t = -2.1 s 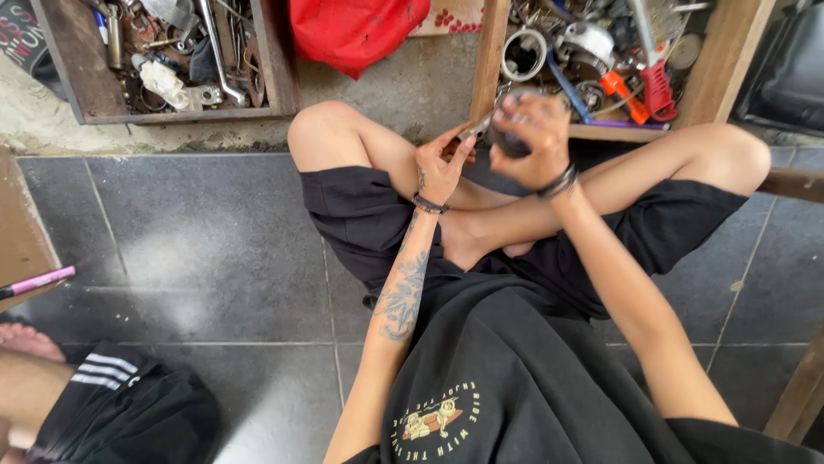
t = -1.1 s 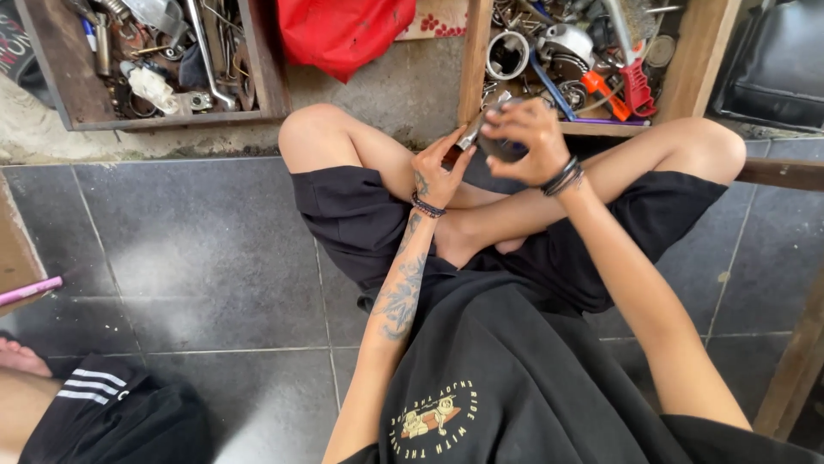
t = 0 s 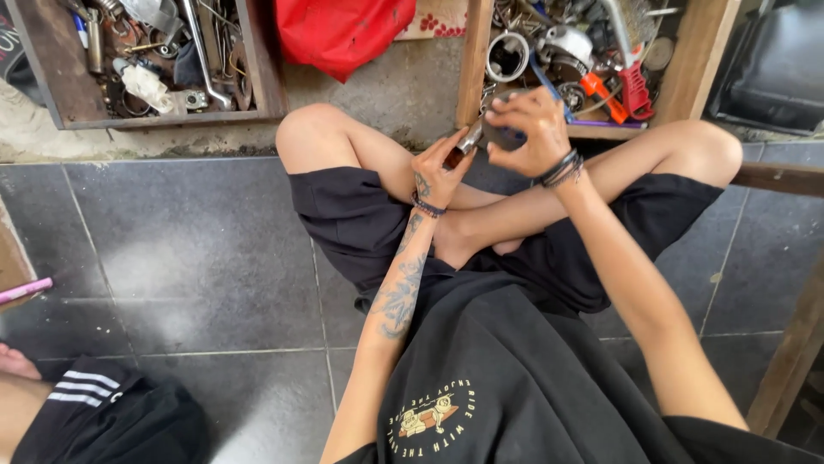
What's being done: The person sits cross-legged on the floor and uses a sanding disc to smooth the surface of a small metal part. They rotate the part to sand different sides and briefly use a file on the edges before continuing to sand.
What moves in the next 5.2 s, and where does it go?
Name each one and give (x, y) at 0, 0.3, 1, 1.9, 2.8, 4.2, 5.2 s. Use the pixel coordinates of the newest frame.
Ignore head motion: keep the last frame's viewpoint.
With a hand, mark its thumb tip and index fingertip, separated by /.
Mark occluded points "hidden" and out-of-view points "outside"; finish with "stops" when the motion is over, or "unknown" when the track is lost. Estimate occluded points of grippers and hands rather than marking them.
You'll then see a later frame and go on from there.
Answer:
rusty metal tube part: (470, 138) (472, 141) (477, 134) (472, 144) (471, 145) (481, 118) (476, 120)
round sanding disc with blue label: (509, 126) (512, 121) (516, 119) (510, 126) (497, 146) (584, 108) (562, 100)
left hand: (472, 145)/(467, 128) (471, 146)/(467, 130) (474, 145)/(470, 129) (473, 150)/(470, 133) (473, 155)/(467, 136) (452, 133)/(457, 123) (461, 139)/(460, 121)
right hand: (491, 147)/(490, 121) (493, 144)/(493, 121) (493, 141)/(497, 118) (494, 142)/(494, 114) (482, 166)/(479, 136) (647, 95)/(582, 77) (604, 96)/(572, 80)

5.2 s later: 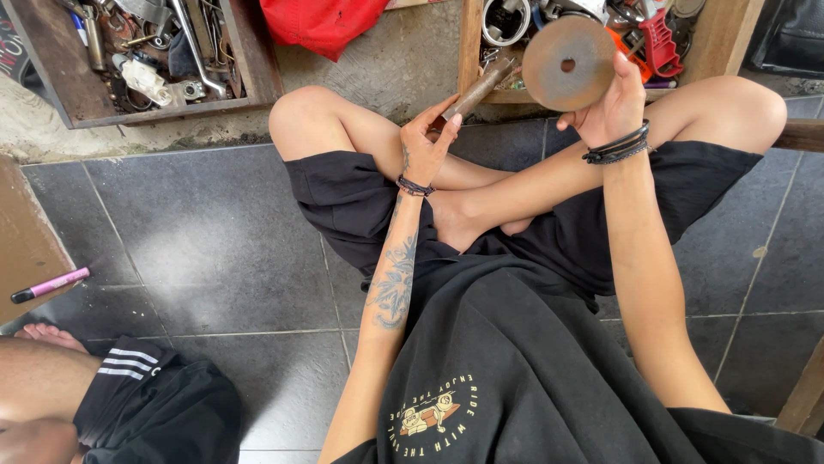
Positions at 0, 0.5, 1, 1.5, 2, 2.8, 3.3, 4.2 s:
rusty metal tube part: (474, 94) (461, 108) (466, 97) (456, 107) (456, 109) (456, 114) (453, 116) (460, 113)
round sanding disc with blue label: (569, 64) (509, 91) (506, 90) (500, 104) (501, 95) (495, 119) (489, 112) (504, 111)
left hand: (457, 116)/(457, 96) (459, 117)/(458, 97) (468, 103)/(469, 87) (453, 117)/(450, 96) (457, 118)/(452, 96) (459, 118)/(454, 101) (457, 116)/(454, 98) (462, 127)/(459, 104)
right hand: (615, 56)/(581, 40) (515, 122)/(499, 88) (477, 114)/(493, 68) (475, 135)/(477, 91) (475, 125)/(482, 79) (470, 148)/(475, 105) (470, 140)/(472, 95) (486, 142)/(486, 98)

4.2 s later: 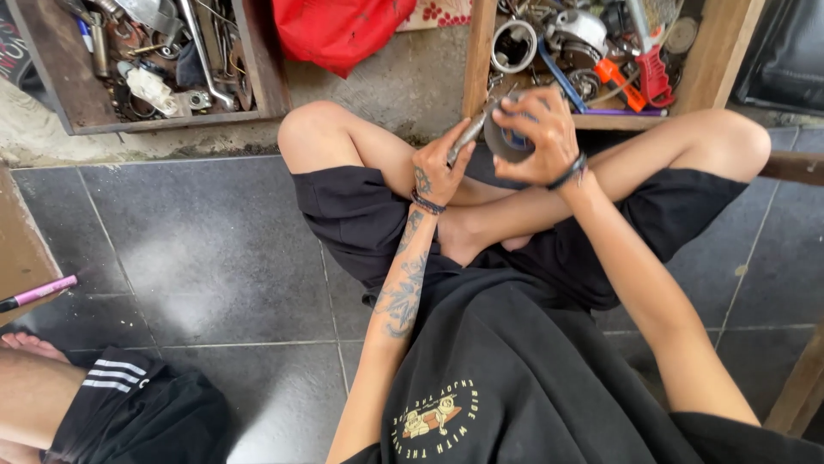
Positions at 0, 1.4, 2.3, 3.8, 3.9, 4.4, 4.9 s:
round sanding disc with blue label: (512, 131) (505, 124) (506, 130) (515, 125) (515, 129) (532, 134) (571, 101)
left hand: (471, 145)/(468, 123) (472, 139)/(470, 119) (470, 136)/(471, 118) (471, 137)/(469, 119) (472, 138)/(469, 120) (473, 138)/(470, 120) (458, 133)/(450, 137)
right hand: (494, 160)/(496, 119) (487, 153)/(491, 111) (486, 159)/(491, 118) (494, 155)/(499, 117) (495, 160)/(498, 121) (506, 160)/(513, 120) (570, 123)/(567, 83)

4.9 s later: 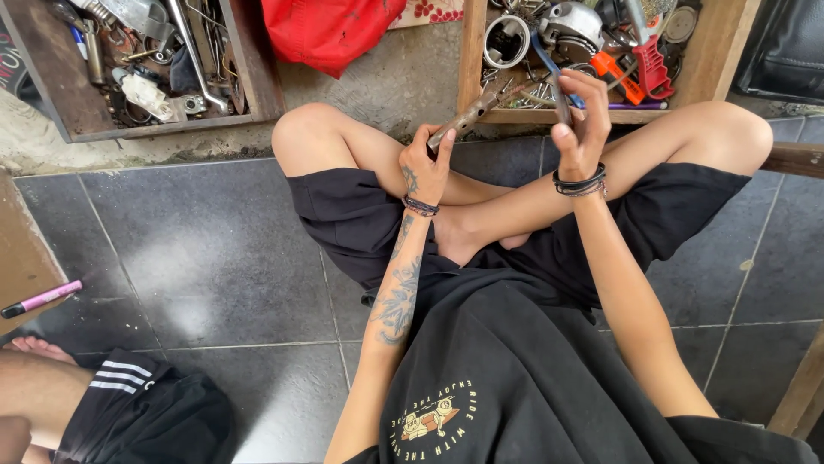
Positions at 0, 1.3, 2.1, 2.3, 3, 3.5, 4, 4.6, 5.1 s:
rusty metal tube part: (463, 120) (463, 134) (468, 134) (467, 139) (473, 118) (472, 119) (472, 117) (467, 123) (467, 125)
round sanding disc with blue label: (563, 101) (505, 117) (505, 111) (505, 122) (558, 85) (534, 98) (531, 97) (509, 105) (509, 115)
left hand: (451, 134)/(445, 139) (465, 143)/(459, 124) (470, 142)/(462, 124) (471, 144)/(464, 127) (437, 144)/(446, 116) (450, 146)/(454, 120) stops
right hand: (561, 123)/(559, 82) (490, 147)/(489, 107) (488, 144)/(491, 107) (491, 152)/(490, 116) (537, 101)/(549, 59) (507, 116)/(521, 75) (504, 115)/(516, 73) (486, 131)/(490, 86) (490, 141)/(490, 103)

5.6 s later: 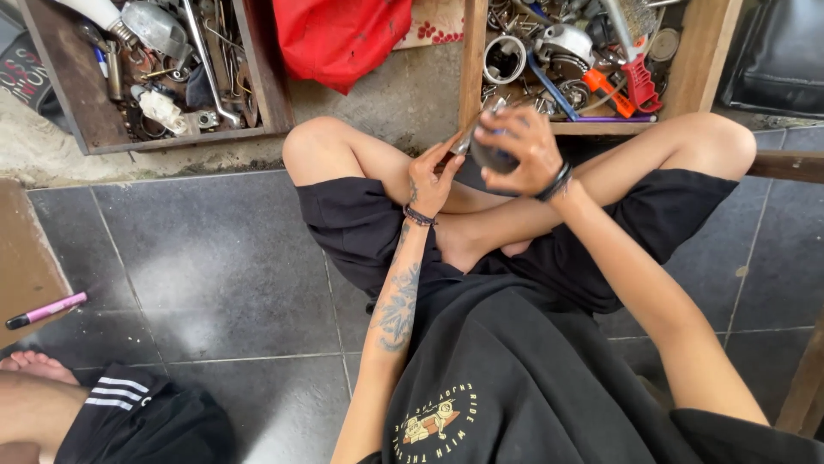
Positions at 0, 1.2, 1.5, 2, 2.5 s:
right hand: (483, 173)/(476, 137) (481, 149)/(484, 113) (482, 148)/(484, 112) (482, 148)/(484, 113) (479, 155)/(480, 118)

